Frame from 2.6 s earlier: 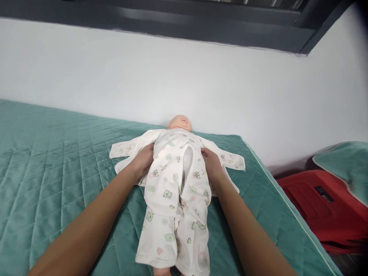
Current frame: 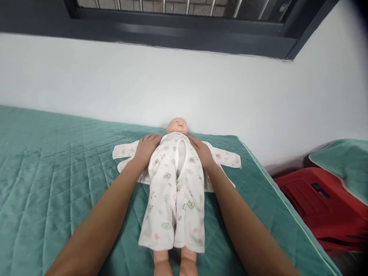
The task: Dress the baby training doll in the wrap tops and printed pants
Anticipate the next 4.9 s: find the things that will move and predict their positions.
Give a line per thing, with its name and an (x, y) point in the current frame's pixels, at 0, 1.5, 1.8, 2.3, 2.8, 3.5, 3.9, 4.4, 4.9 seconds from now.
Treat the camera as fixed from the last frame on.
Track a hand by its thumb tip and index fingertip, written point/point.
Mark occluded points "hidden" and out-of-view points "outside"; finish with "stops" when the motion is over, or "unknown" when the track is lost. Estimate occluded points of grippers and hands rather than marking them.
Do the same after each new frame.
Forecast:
white printed baby pants: (175, 184) (177, 221) (177, 201) (182, 222) (178, 215) (175, 212) (173, 211) (172, 219) (175, 201)
left hand: (161, 146)/(165, 138) (164, 264)/(170, 252) (190, 247)/(184, 242) (188, 252)/(191, 254) outside/(184, 273) (145, 258)/(153, 248) outside/(148, 269) outside/(136, 261) (157, 190)/(165, 183)
right hand: (191, 141)/(185, 137) (194, 251)/(189, 243) (201, 251)/(197, 241) (211, 267)/(201, 267) outside outside/(183, 275) (174, 260)/(165, 252) (190, 275)/(181, 257) (196, 191)/(189, 185)

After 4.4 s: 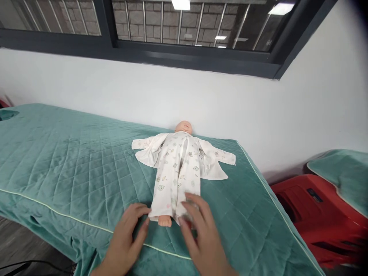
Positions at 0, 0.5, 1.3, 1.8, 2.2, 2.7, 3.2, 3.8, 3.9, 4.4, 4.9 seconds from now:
left hand: (146, 217)/(151, 211) (165, 173)/(171, 168) (170, 171)/(173, 167) (163, 173)/(169, 175) (160, 170)/(163, 173) (145, 155)/(140, 153) (142, 150)/(141, 154) (141, 150)/(142, 152) (141, 150)/(142, 152) (173, 143)/(175, 143) (183, 131)/(183, 132)
right hand: (187, 215)/(182, 204) (195, 176)/(190, 171) (200, 180)/(194, 177) (202, 181)/(197, 180) (201, 178)/(202, 184) (220, 168)/(223, 168) (223, 163)/(223, 160) (191, 162)/(189, 156) (191, 164)/(187, 161) (196, 133)/(195, 134) (190, 135)/(192, 137)

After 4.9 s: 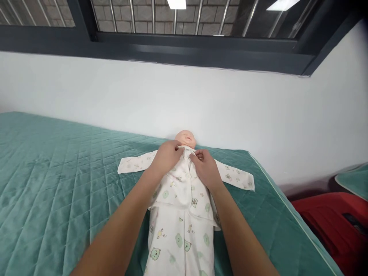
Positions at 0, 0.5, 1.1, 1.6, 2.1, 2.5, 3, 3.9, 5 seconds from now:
left hand: (181, 148)/(182, 148) (185, 143)/(186, 146) (185, 146)/(187, 148) (185, 149)/(186, 149) (184, 150)/(187, 147) (183, 150)/(188, 148) (181, 150)/(189, 149) (186, 150)/(186, 150) (184, 161)/(185, 161)
right hand: (191, 153)/(194, 155) (194, 150)/(192, 152) (193, 148)/(189, 147) (190, 152)/(189, 149) (189, 154)/(189, 151) (191, 152)/(190, 151) (196, 155)/(190, 152) (193, 154)/(186, 152) (189, 166)/(191, 167)

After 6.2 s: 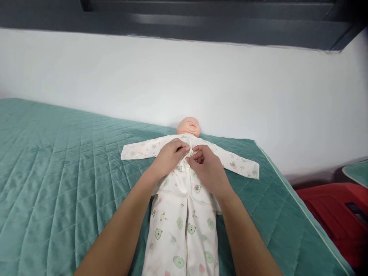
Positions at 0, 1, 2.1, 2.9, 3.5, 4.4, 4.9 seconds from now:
left hand: (189, 148)/(188, 155) (186, 153)/(188, 150) (189, 164)/(191, 166) (192, 167)/(190, 169) (195, 168)/(195, 167) (192, 171)/(192, 171) (184, 172)/(191, 170)
right hand: (189, 157)/(192, 151) (193, 154)/(193, 152) (194, 170)/(201, 174) (195, 161)/(197, 169) (197, 160)/(199, 169) (195, 156)/(197, 166) (193, 157)/(195, 166)

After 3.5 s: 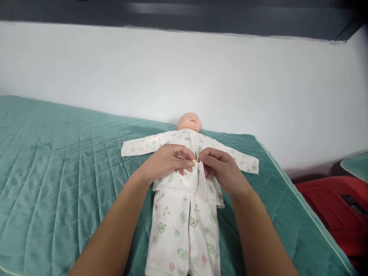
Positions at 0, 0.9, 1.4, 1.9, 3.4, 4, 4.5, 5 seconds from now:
left hand: (197, 163)/(197, 162) (194, 166)/(194, 166) (186, 168)/(193, 166) (187, 169)/(193, 166) (184, 153)/(183, 152) (158, 173)/(161, 171) (156, 192)/(161, 190) (152, 202)/(158, 200)
right hand: (199, 155)/(201, 164) (196, 151)/(198, 161) (195, 152)/(197, 161) (194, 152)/(196, 161) (214, 144)/(212, 152) (164, 192)/(163, 190) (180, 188)/(177, 195) (176, 194)/(180, 208)

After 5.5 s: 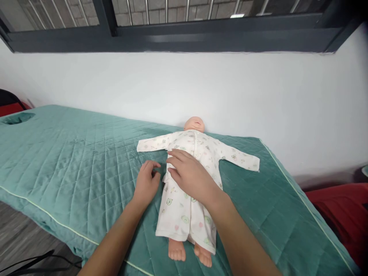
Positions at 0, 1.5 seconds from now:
white printed long-sleeve baby top: (193, 156) (195, 163)
left hand: (156, 172)/(160, 166) (142, 161)/(146, 151)
right hand: (171, 168)/(166, 165) (219, 171)/(208, 169)

